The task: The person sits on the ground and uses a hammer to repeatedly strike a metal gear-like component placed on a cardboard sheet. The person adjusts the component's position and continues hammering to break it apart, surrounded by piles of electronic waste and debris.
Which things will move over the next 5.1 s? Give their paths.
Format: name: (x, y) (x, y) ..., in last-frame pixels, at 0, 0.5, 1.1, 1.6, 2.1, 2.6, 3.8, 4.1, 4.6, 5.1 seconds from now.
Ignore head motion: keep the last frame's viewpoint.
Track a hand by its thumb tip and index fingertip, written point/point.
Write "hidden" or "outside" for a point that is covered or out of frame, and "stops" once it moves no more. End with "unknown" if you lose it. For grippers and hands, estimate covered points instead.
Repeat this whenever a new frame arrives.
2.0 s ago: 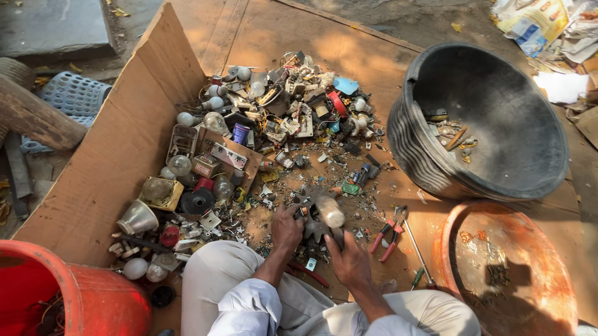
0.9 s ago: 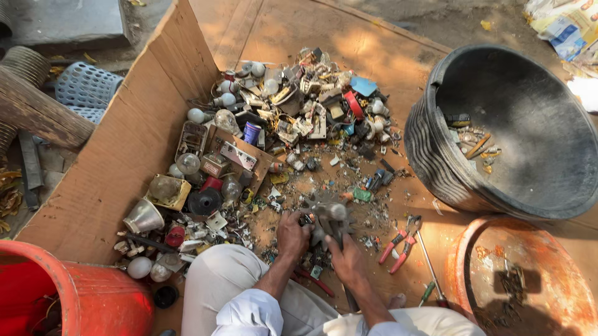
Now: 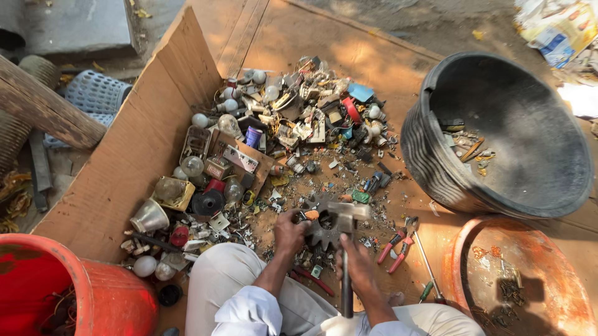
steel hammer: (348, 241) (346, 283) (361, 287) stops
copper wire coil: (311, 215) (329, 235) (383, 227) (506, 310) (356, 256) (338, 258) (337, 269) hidden hidden hidden
small black coil bobbin: (301, 217) (318, 243) (296, 226) (292, 223) hidden hidden hidden hidden hidden hidden
left hand: (307, 224)/(300, 211) (323, 242)/(326, 246) (286, 219)/(289, 220) (293, 228)/(296, 219) (343, 313)/(340, 268) (337, 300)/(335, 297) (344, 299)/(347, 287) (321, 269)/(314, 254) (325, 261)/(325, 266) (351, 272)/(326, 239)
right hand: (344, 239)/(341, 249) (338, 268)/(357, 239) (441, 252)/(444, 252) outside (413, 259)/(404, 247) (348, 284)/(355, 260) (347, 281)/(342, 264) (341, 299)/(327, 275) (359, 282)/(334, 264) (347, 278)/(331, 270)

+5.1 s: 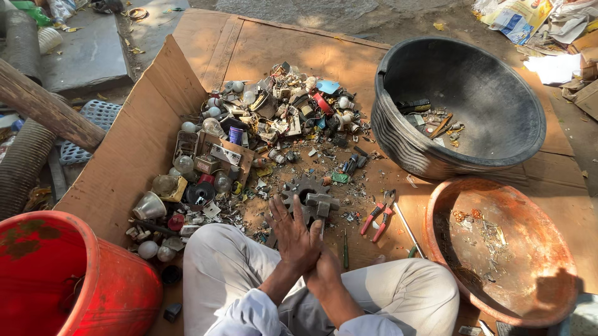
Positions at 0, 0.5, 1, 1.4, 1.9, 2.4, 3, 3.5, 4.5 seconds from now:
steel hammer: (321, 209) (321, 209) (321, 209) (330, 217) (321, 222) (321, 222) (323, 230) (327, 228) (320, 205)
copper wire coil: hidden (365, 226) (472, 228) stops
small dark electronic component: hidden hidden hidden hidden hidden (349, 163) (311, 203) (291, 201) (287, 195)
left hand: (318, 221)/(294, 197) (250, 188)/(245, 187) (263, 188)/(262, 190) (270, 190)/(272, 196) (266, 189)/(267, 199) (274, 195)/(272, 198) (307, 209)/(309, 203) (291, 206)/(287, 204) (287, 205)/(287, 205)
right hand: (322, 236)/(308, 231) (383, 212)/(364, 212) (406, 212)/(393, 206) (325, 209)/(324, 207) (356, 185)/(360, 180) (343, 165)/(349, 164) (324, 207)/(320, 196) (322, 222)/(316, 230) (309, 213)/(320, 205)

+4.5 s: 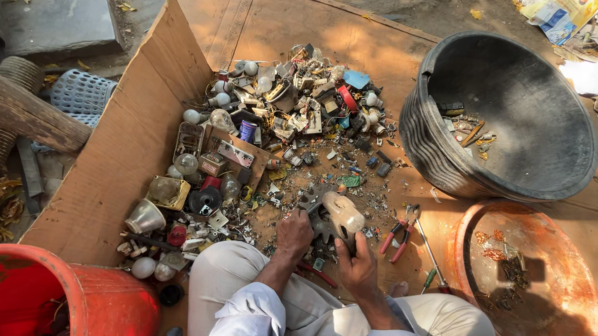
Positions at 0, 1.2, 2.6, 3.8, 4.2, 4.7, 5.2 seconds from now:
steel hammer: (345, 227) (342, 241) (346, 227) (341, 220) (332, 232) (338, 219) (362, 228)
small dark electronic component: (305, 207) (318, 152) (310, 213) (306, 207) (307, 218) (306, 212) (305, 206)
left hand: (305, 219)/(304, 219) (320, 157)/(318, 157) (313, 227)/(309, 211) (305, 221)/(304, 218) stops
right hand: (336, 241)/(347, 231) (338, 246)/(335, 252) (339, 248)/(352, 233) (342, 246)/(348, 243) (332, 241)/(345, 235) (334, 241)/(345, 243) (348, 248)/(358, 245)

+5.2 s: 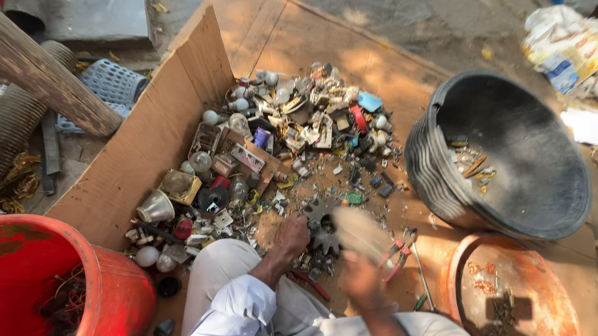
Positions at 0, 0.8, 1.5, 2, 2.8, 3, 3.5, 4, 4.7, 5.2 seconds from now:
steel hammer: (359, 241) (344, 232) (357, 226) (345, 234) (449, 242) (354, 232) (448, 281) (461, 250) (369, 249) (341, 268)
small dark electronic component: (306, 217) (304, 212) (307, 213) (307, 212) (306, 210) (307, 211) (305, 212) (307, 214) (310, 215) (317, 249)
left hand: (304, 227)/(303, 225) (300, 225)/(301, 225) (303, 226)/(303, 223) (302, 225)/(302, 223) (302, 224)/(302, 224) (301, 223)/(302, 222) (300, 224)/(301, 224) (301, 221)/(301, 221) (308, 222)/(307, 214) (315, 254)/(311, 247)
right hand: (345, 257)/(354, 256) (338, 248)/(350, 252) (351, 256)/(357, 260) (339, 250)/(350, 254) (383, 260)/(380, 257) (342, 247)/(349, 250) (384, 260)/(369, 249) (392, 259)/(378, 262) (357, 256)/(356, 263) (332, 274)/(334, 268)

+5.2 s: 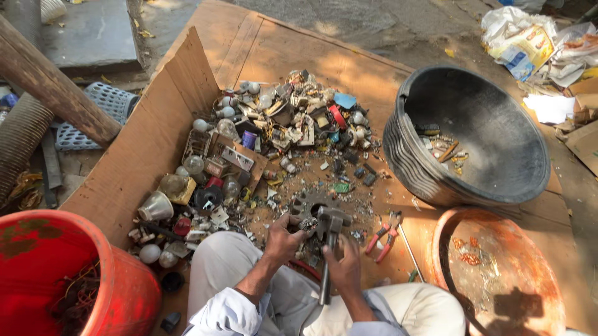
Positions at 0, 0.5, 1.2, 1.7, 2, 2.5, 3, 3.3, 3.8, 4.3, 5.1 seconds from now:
steel hammer: (331, 241) (335, 237) (335, 237) (335, 237) (335, 237) (333, 238) (335, 221) (332, 213) (329, 221) (352, 246) (338, 256)
small dark electronic component: (307, 225) (313, 263) (317, 257) (317, 246) (313, 242) (301, 212) (299, 213) (297, 211) (295, 214) (295, 221) (303, 230)
left hand: (306, 230)/(301, 224) (311, 273)/(305, 263) (315, 267)/(317, 248) (313, 253)/(313, 241) (305, 239)/(308, 232) (301, 215)/(296, 207) (294, 221)/(296, 214) (294, 223)/(296, 207) (288, 222)/(291, 209) (292, 217)/(291, 213) (303, 226)/(302, 227)
right hand: (323, 248)/(325, 243) (320, 267)/(317, 254) (323, 265)/(325, 252) (323, 252)/(320, 242) (326, 245)/(320, 239) (329, 241)/(324, 246) (327, 241)/(338, 230) (330, 239)/(343, 223) (325, 241)/(334, 228) (346, 246)/(346, 249) (326, 247)/(334, 233)

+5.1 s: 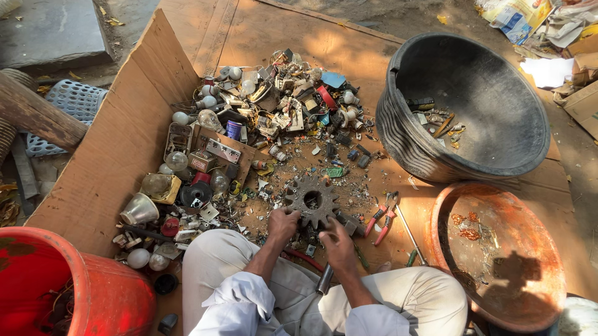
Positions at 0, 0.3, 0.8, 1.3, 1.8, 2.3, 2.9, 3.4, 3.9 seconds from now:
small dark electronic component: (299, 218) (306, 224) (319, 227) (314, 226) (316, 227) (302, 215) (304, 223) (286, 210) (294, 210)
left hand: (298, 214)/(297, 215) (303, 216)/(303, 222) (307, 219)/(308, 222) (312, 225)/(312, 227) (313, 225)/(316, 223) (297, 208)/(299, 212) (300, 212)/(301, 220) (284, 197)/(287, 204) (296, 207)/(300, 211)
right hand: (322, 235)/(330, 219) (317, 232)/(314, 218) (325, 232)/(321, 216) (318, 228)/(315, 222) (318, 230)/(316, 222) (322, 222)/(323, 220) (312, 226)/(312, 224) (303, 227)/(304, 221) (377, 221)/(374, 212)

